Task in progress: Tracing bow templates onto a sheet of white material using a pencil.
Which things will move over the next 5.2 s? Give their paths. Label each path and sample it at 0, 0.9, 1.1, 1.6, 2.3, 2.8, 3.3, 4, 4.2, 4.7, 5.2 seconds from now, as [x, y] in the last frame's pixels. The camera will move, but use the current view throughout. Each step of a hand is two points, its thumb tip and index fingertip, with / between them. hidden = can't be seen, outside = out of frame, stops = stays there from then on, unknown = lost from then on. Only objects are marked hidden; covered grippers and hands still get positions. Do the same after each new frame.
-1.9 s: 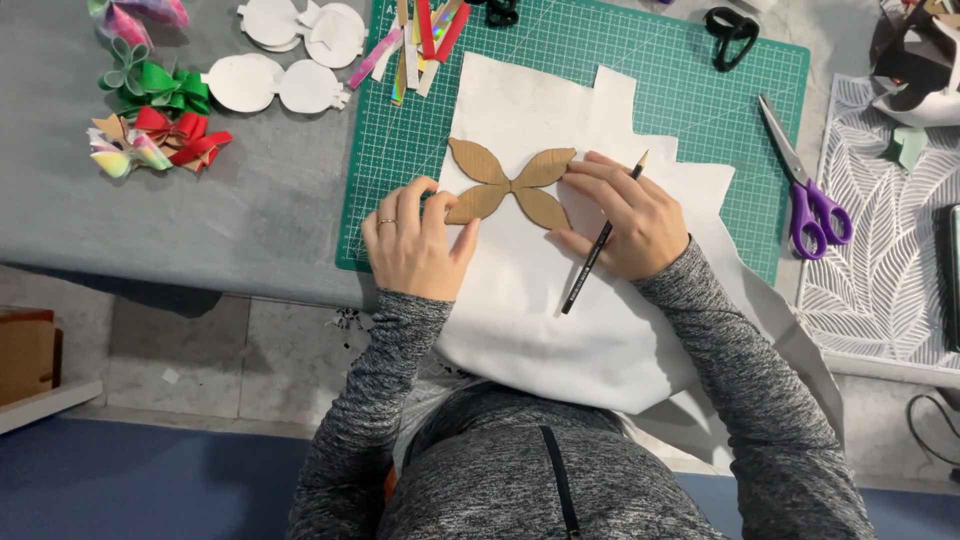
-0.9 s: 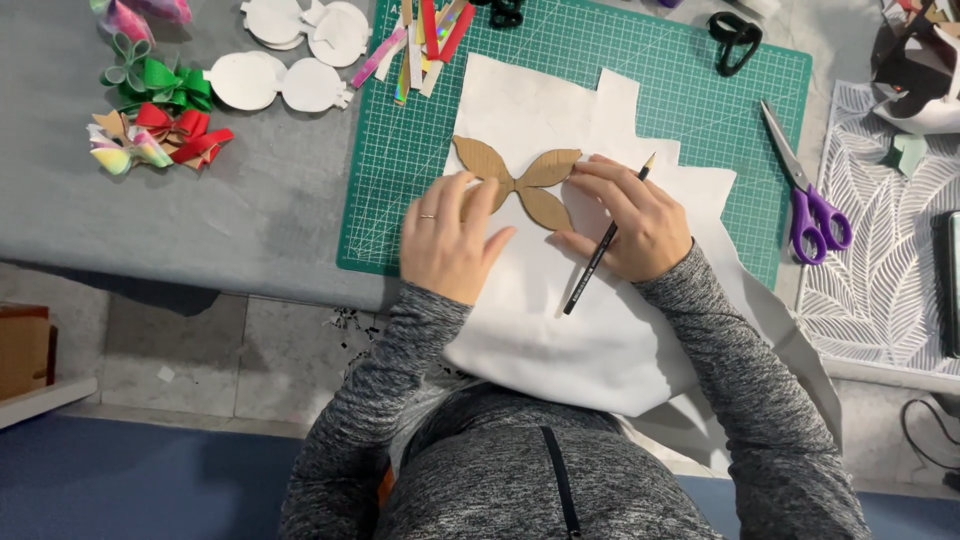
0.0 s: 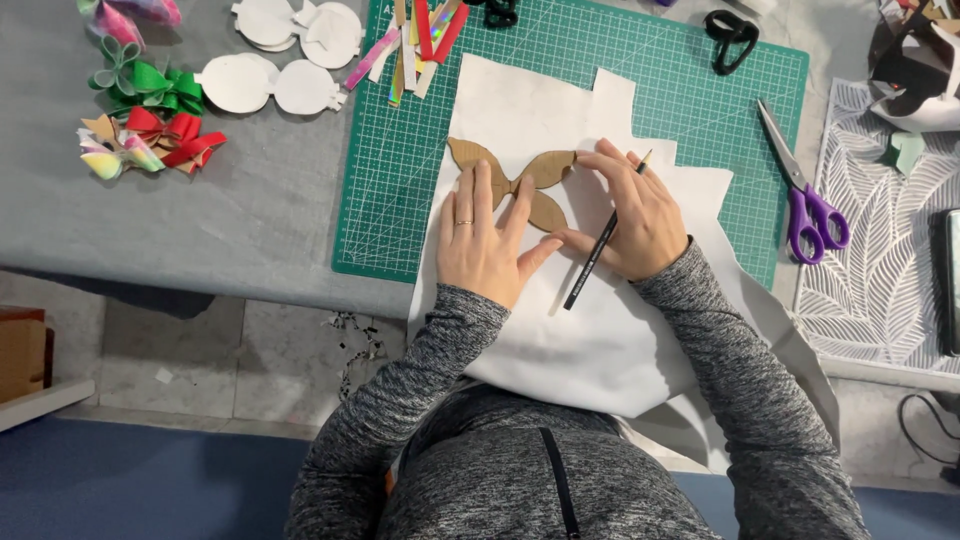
black pencil: [607, 231] [660, 195] [696, 150] [674, 84] [593, 99] [552, 107] [509, 63] [488, 63] [486, 64] [482, 72] [487, 81]
left hand: [559, 238]/[526, 175] [581, 236]/[543, 166] [581, 237]/[544, 164] [584, 233]/[546, 164] [580, 229]/[541, 163] [573, 230]/[536, 161] [575, 234]/[531, 171] stops
right hand: [555, 236]/[586, 155] [623, 181]/[622, 140] [649, 119]/[636, 112] [605, 119]/[632, 99] [552, 135]/[569, 112] [508, 161]/[526, 132] [469, 118]/[485, 87] [442, 115]/[458, 82] [441, 116]/[455, 83] [440, 123]/[455, 91] [441, 126]/[453, 98]

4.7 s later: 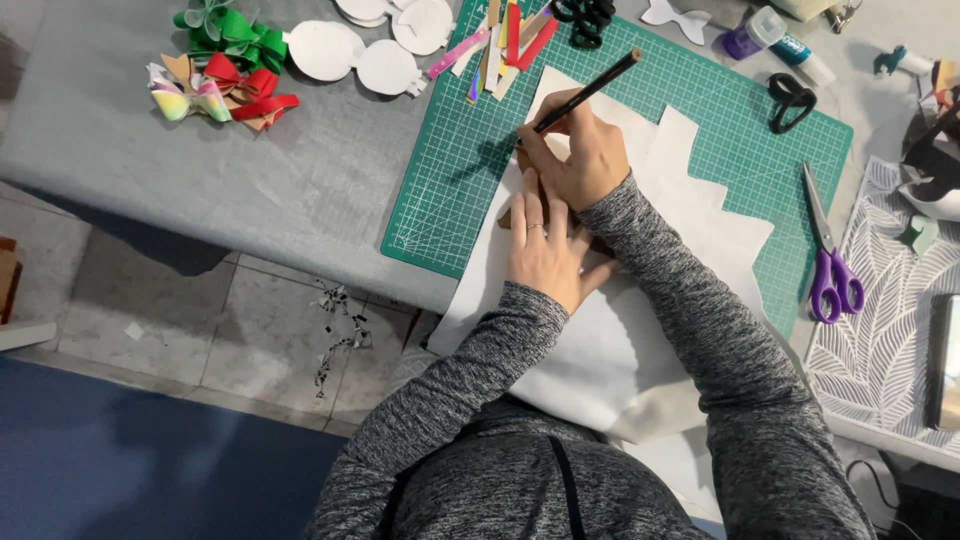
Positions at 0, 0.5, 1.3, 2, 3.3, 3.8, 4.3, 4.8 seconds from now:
black pencil: [579, 96] [584, 105] [570, 100] [753, 155] [712, 174] [685, 199] [658, 223] [675, 219]
left hand: [616, 260]/[588, 199] [616, 260]/[590, 194] [616, 260]/[588, 193] [566, 215]/[594, 184] [562, 205]/[601, 184] [573, 215]/[599, 180] [563, 211]/[594, 176] [569, 202]/[591, 172]
right hand: [525, 133]/[549, 107] [526, 137]/[548, 114] [522, 144]/[542, 126] [676, 161]/[701, 154] [649, 171]/[673, 170] [611, 197]/[640, 192] [594, 207]/[620, 206] [612, 202]/[640, 202]

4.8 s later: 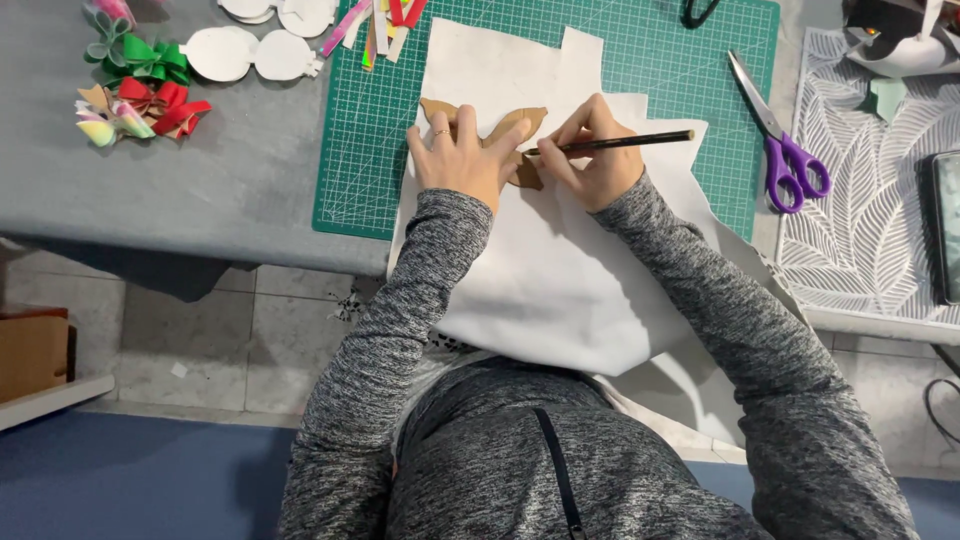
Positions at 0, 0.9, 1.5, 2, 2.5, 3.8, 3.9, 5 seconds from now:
black pencil: [609, 144] [633, 173] [622, 176] [581, 137] [616, 136] [584, 173] [586, 163] [521, 173]
left hand: [509, 158]/[520, 121] [509, 154]/[522, 117] [508, 159]/[524, 118] [499, 161]/[521, 118] [483, 177]/[529, 171] [478, 201]/[528, 175] [478, 201]/[524, 174] [467, 182]/[527, 169]
right hand: [543, 145]/[569, 136] [571, 163]/[592, 164] [556, 166]/[579, 166] [535, 185]/[556, 158] [560, 191]/[584, 164] [514, 181]/[540, 165] [514, 179]/[539, 164] [452, 199]/[472, 187]

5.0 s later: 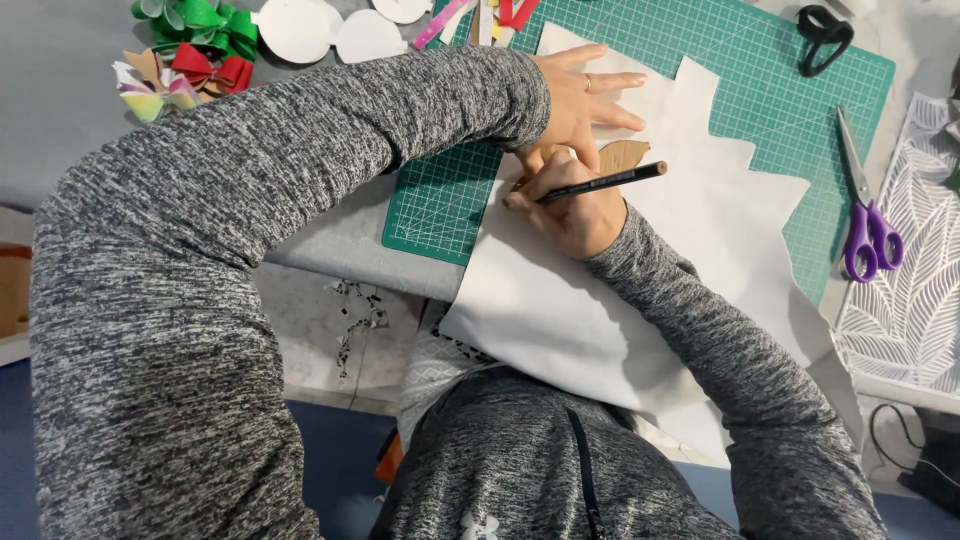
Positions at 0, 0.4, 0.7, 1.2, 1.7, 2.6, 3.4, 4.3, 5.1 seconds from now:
black pencil: [591, 185] [588, 191] [676, 182] [752, 107] [650, 88] [519, 89] [542, 75] [565, 79] [595, 95]
left hand: [520, 182]/[583, 180] [521, 182]/[591, 181] [523, 188]/[575, 178] [587, 269]/[581, 194] [616, 248]/[543, 150] [603, 251]/[550, 171] [612, 249]/[543, 162] stops
right hand: [513, 198]/[539, 190] [508, 197]/[536, 187] [565, 179]/[590, 174] [650, 117]/[683, 106] [559, 117]/[583, 95] [475, 150]/[495, 128] [500, 138]/[517, 99] [502, 103]/[529, 87] [520, 137]/[539, 110]

